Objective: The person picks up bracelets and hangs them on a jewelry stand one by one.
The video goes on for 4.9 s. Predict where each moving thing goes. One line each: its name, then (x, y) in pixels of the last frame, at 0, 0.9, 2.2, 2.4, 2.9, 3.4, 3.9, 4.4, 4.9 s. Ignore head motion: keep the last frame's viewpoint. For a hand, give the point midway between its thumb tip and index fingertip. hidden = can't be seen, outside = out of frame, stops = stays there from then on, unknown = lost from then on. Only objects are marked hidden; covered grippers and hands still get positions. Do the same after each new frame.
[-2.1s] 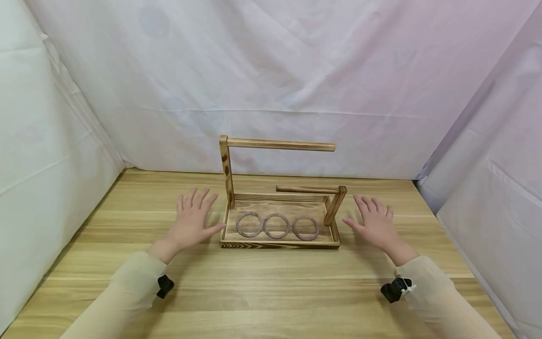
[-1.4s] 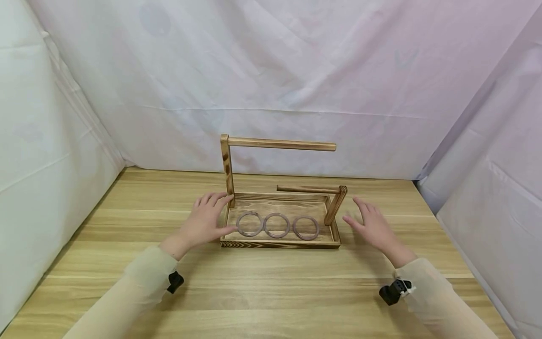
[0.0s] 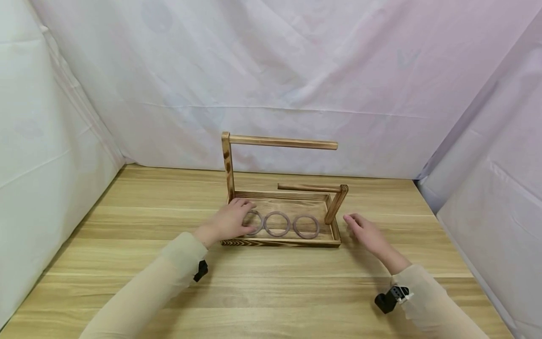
translucent lavender bangle: (250, 222) (250, 222) (251, 219) (251, 217) (252, 212) (255, 206) (256, 202) (257, 199) (260, 196)
left hand: (257, 218) (259, 222) (260, 220) (260, 217) (261, 212) (261, 204) (261, 200) (262, 197) (264, 195)
right hand: (346, 218) (339, 224) (338, 230) stops

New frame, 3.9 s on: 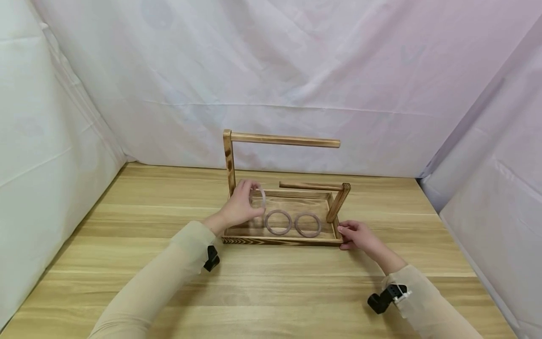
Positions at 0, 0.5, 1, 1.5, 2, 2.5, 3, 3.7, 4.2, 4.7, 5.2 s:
translucent lavender bangle: (257, 201) (259, 197) (262, 195) (267, 191) (273, 187) (278, 185) (282, 185) (289, 183) (295, 182) (301, 182) (306, 181)
left hand: (263, 198) (263, 195) (266, 193) (271, 189) (275, 186) (281, 183) (286, 183) (294, 182) (299, 181) (306, 181) (311, 180)

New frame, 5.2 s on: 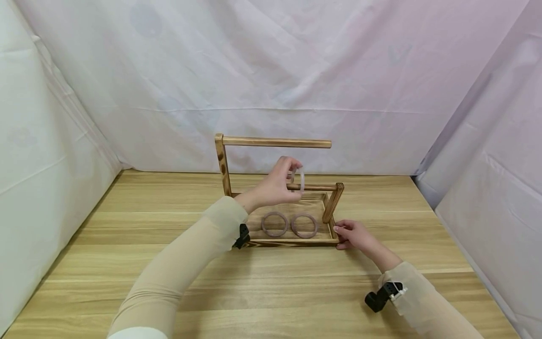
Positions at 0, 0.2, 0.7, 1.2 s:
translucent lavender bangle: (299, 182) (301, 182) (307, 183) (314, 185)
left hand: (304, 181) (306, 181) (312, 183) (319, 185)

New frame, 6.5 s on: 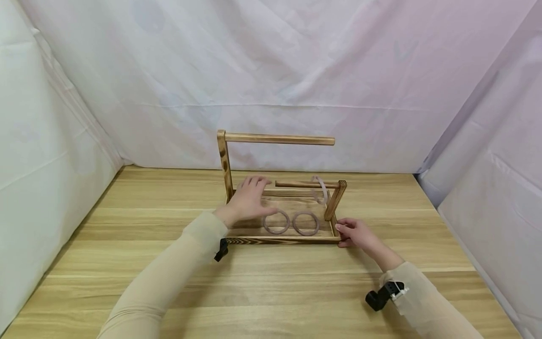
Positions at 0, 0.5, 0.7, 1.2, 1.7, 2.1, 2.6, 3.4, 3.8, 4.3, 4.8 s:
translucent lavender bangle: (276, 221) (276, 221) (276, 221) (276, 221) (276, 221) (277, 221) (277, 220) (275, 213) (274, 209) (272, 204) (268, 199)
left hand: (276, 196) (279, 208) (283, 212) (288, 218) (288, 219) (287, 221) (287, 223) (285, 213) (282, 211) (280, 207) (276, 203)

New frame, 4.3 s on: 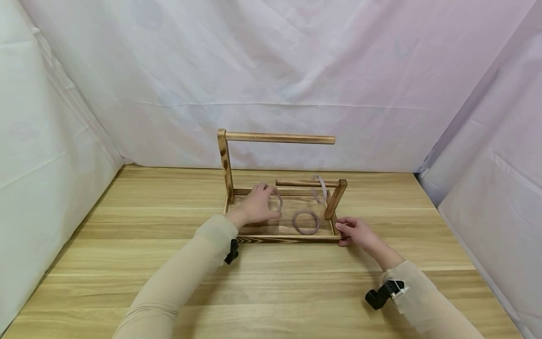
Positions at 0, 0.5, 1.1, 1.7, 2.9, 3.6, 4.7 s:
translucent lavender bangle: (272, 203) (268, 198) (266, 195) (264, 192) (265, 188) (267, 186) (273, 183)
left hand: (281, 206) (277, 202) (272, 196) (270, 192) (271, 185) (271, 183) (278, 180)

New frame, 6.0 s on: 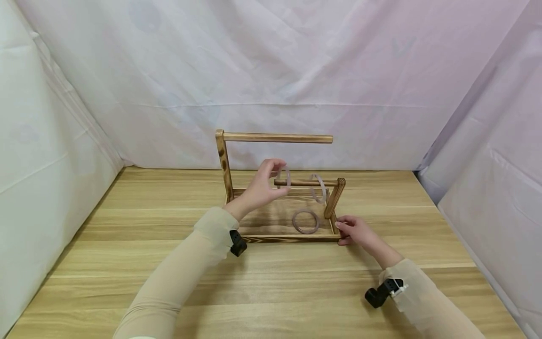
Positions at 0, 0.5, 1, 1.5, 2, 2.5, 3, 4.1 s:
translucent lavender bangle: (284, 179) (288, 177) (293, 176) (296, 176) (301, 177) (304, 181) (307, 183) (306, 187)
left hand: (289, 176) (294, 175) (299, 173) (303, 174) (309, 176) (311, 178) (313, 182) (312, 185)

